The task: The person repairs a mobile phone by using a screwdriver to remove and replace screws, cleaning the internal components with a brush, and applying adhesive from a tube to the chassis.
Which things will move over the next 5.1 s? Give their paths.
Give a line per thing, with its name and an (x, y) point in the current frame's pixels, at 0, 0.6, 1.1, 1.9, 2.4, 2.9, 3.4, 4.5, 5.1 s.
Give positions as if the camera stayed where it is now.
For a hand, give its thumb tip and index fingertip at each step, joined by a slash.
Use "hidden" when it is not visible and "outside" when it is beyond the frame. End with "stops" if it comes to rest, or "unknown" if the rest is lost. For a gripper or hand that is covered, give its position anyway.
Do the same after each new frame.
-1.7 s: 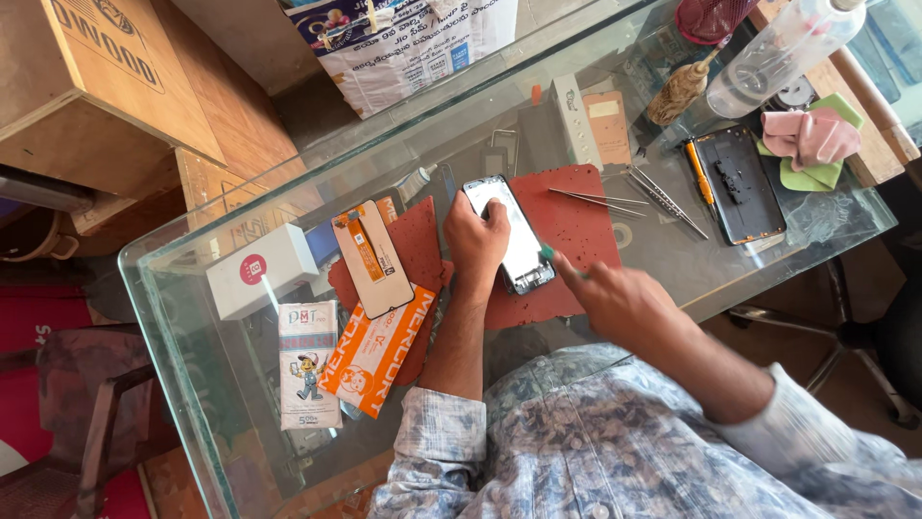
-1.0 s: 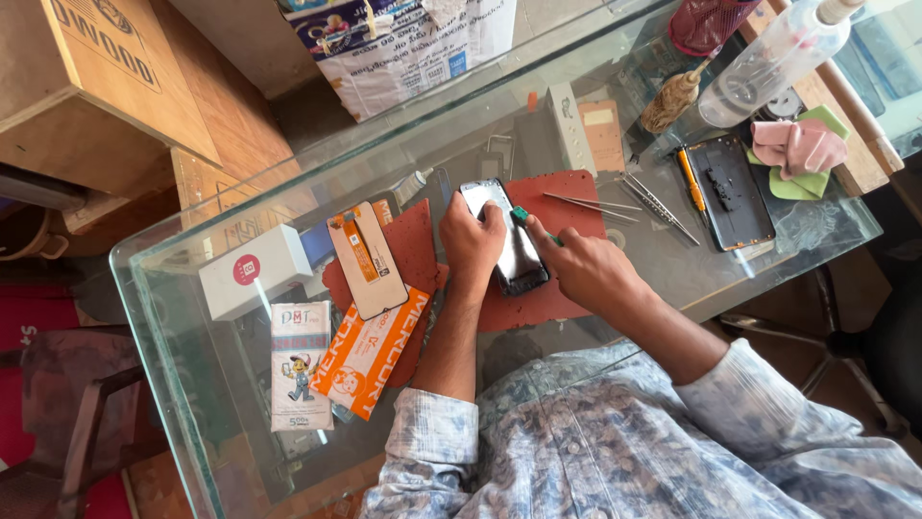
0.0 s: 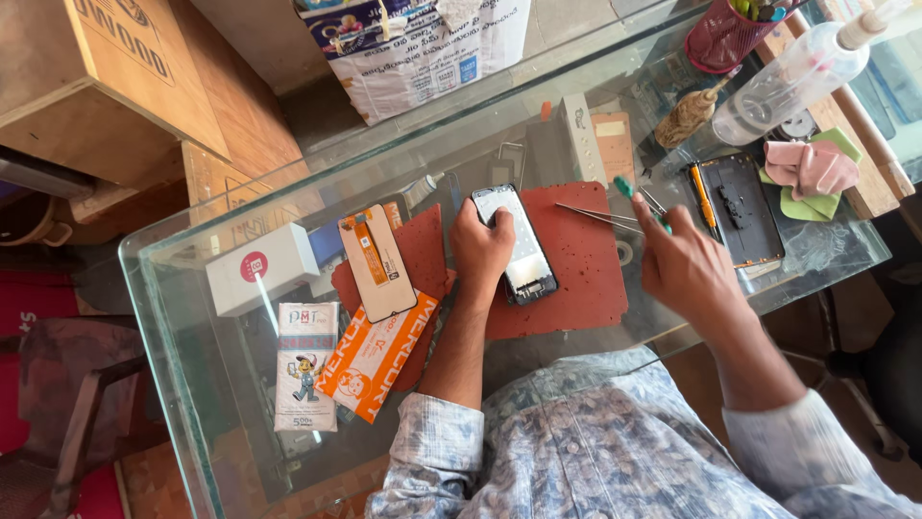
green toothbrush: (654, 213) (650, 168) stops
small crusted brown needle-tip bottle: (686, 117) (696, 122) (580, 218) (575, 221) (614, 283) (620, 325) (603, 334) (640, 312) (633, 313)
right hand: (653, 245)/(638, 197) (676, 133)/(711, 109) (573, 232)/(579, 190) (570, 233)/(576, 195) (607, 300)/(611, 258) (614, 345)/(613, 299) (599, 352)/(595, 307) (634, 330)/(631, 289) (626, 331)/(622, 289)

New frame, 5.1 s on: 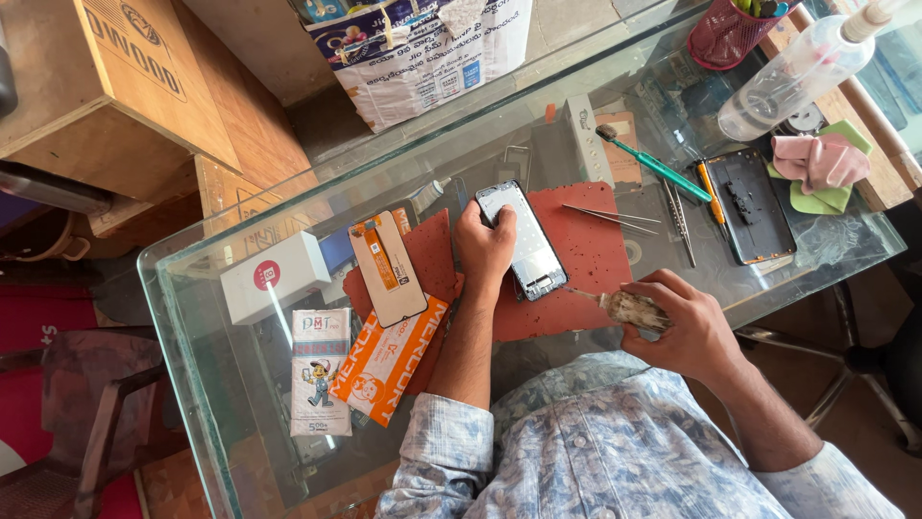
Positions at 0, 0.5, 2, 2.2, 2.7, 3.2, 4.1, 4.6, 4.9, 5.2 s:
small crusted brown needle-tip bottle: (635, 310) (644, 304) (599, 241) (592, 228) (683, 116) (670, 111) stops
right hand: (629, 328)/(624, 286) (637, 320)/(633, 282) (595, 259)/(595, 219) (584, 246)/(587, 205) (670, 127)/(703, 91) (671, 136)/(721, 103) (686, 270)/(731, 217) (681, 273)/(713, 225) (674, 271)/(698, 226) (680, 275)/(697, 238)

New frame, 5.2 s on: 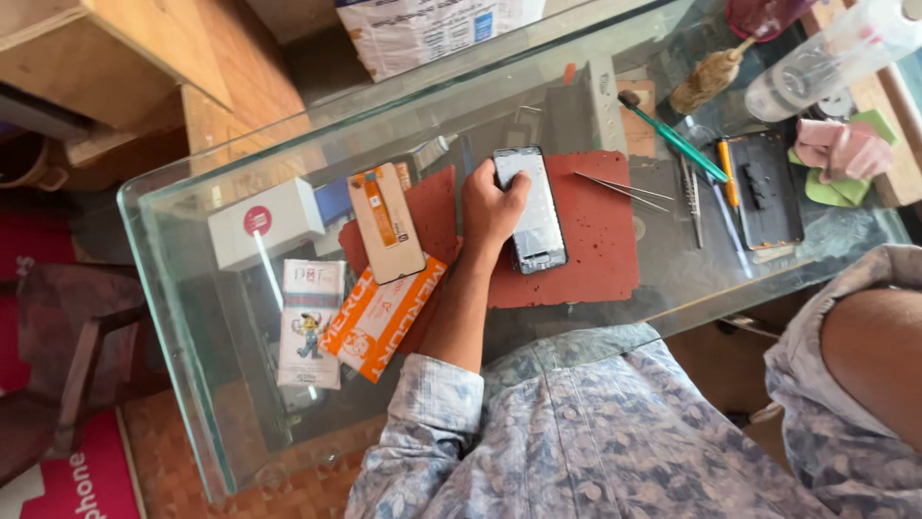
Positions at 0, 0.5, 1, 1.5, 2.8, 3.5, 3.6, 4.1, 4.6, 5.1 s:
opened phone chassis: (532, 209) (527, 211) (529, 221) stops
green toothbrush: (673, 137) (673, 137) (673, 137) (664, 130) (571, 180) (593, 265) (588, 250) (604, 278) (587, 251) (566, 200)
right hand: (709, 249)/(733, 209) (692, 246)/(701, 216) (639, 168)/(643, 149) (638, 160)/(641, 134) (592, 194)/(575, 153) (618, 289)/(580, 242) (616, 289)/(579, 239) (634, 315)/(594, 259) (611, 282)/(572, 232) (587, 227)/(555, 183)

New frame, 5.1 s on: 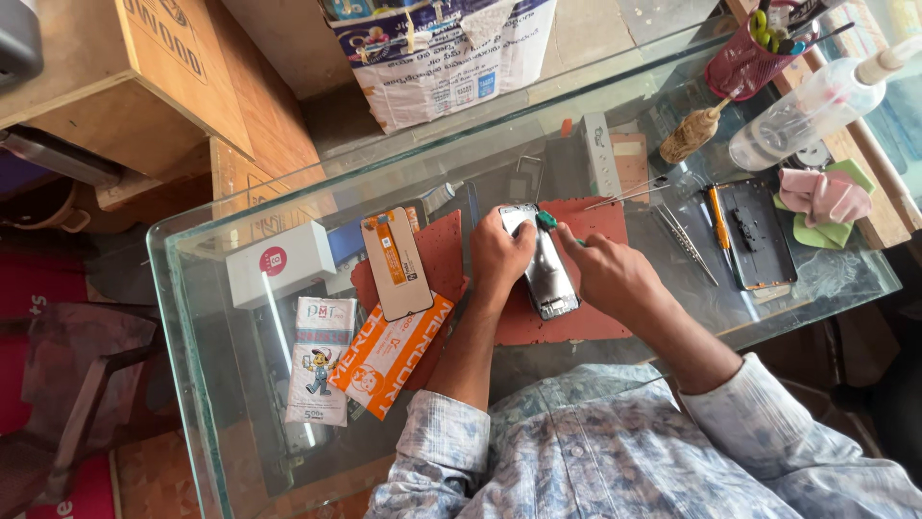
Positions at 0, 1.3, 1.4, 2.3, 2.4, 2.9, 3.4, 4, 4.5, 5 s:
green toothbrush: (575, 242) (571, 245) (570, 238) (631, 251) (639, 253) (680, 261) stops
metal tweezers: (625, 195) (625, 195) (625, 195) (625, 195) (625, 195) (590, 190) (570, 200) (564, 199) (559, 210) (562, 207)
right hand: (593, 267)/(563, 225) (584, 268)/(559, 225) (585, 261)/(558, 221) (650, 224)/(643, 206) (630, 215)/(621, 193) (586, 194)/(589, 183) (560, 206)/(561, 199) (555, 208)/(556, 204) stops

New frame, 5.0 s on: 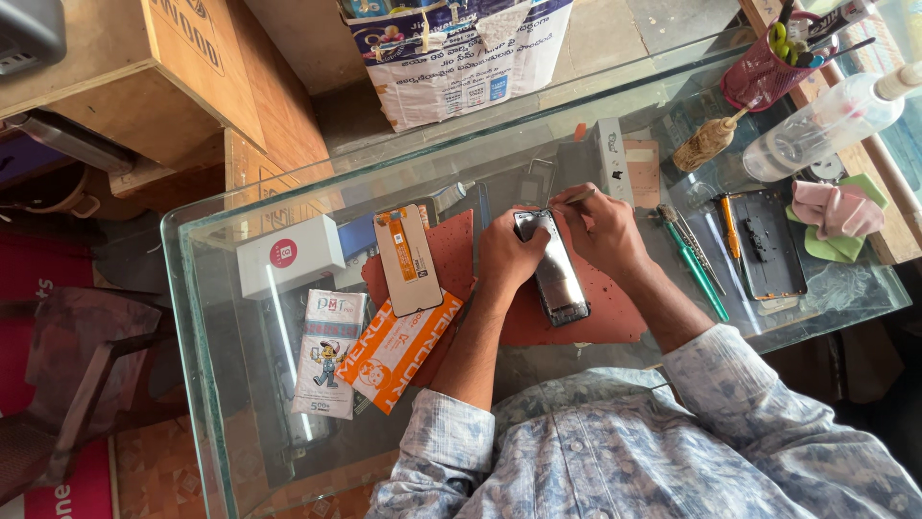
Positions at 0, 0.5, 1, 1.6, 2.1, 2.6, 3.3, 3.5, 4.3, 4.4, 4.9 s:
metal tweezers: (576, 202) (580, 199) (580, 201) (581, 198) (578, 192) (575, 190) (586, 200) (599, 221) (604, 232) (592, 215) (580, 196)
right hand: (563, 208)/(562, 205) (566, 207)/(564, 204) (567, 208)/(566, 203) (569, 205)/(573, 201) (564, 197)/(569, 192) (557, 197)/(564, 194) (568, 204)/(577, 200) (578, 229)/(587, 228) (585, 238)/(589, 238) (577, 215)/(582, 216) (566, 202)/(567, 202)

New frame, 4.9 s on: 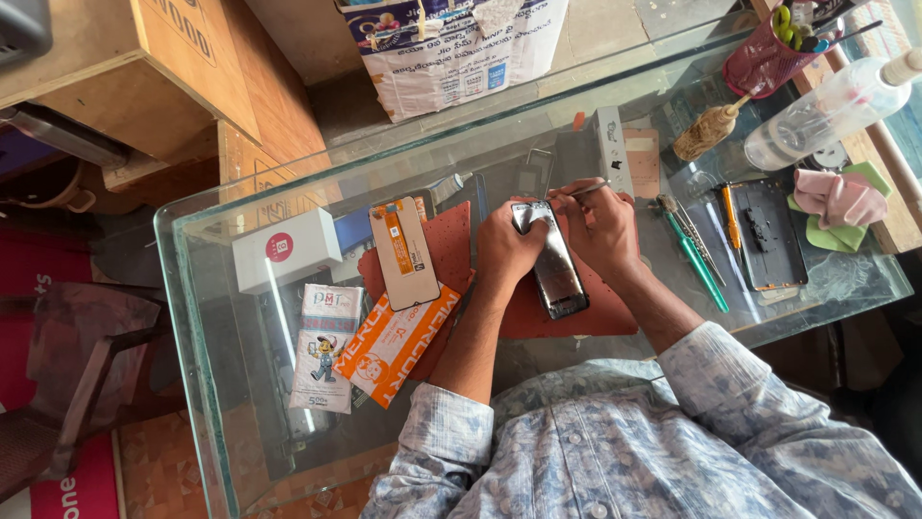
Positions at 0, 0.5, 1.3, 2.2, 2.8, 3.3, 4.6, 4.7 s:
opened phone chassis: (550, 259) (550, 259) (551, 259) (552, 259) (551, 259) (552, 260) (549, 231) (549, 237)
metal tweezers: (581, 190) (580, 192) (619, 291) (573, 189) (575, 189) (584, 204) (628, 226) (627, 219)
left hand: (543, 222)/(534, 212) (543, 220)/(537, 208) (540, 218)/(533, 211) (545, 221)/(534, 206) (543, 222)/(535, 209) (544, 221)/(535, 207) (534, 211)/(514, 203) (532, 222)/(512, 214)
right hand: (566, 196)/(568, 196) (562, 194)/(567, 197) (611, 296)/(608, 295) (555, 196)/(564, 204) (559, 194)/(566, 195) (577, 207)/(579, 207) (618, 230)/(622, 227) (618, 221)/(626, 219)

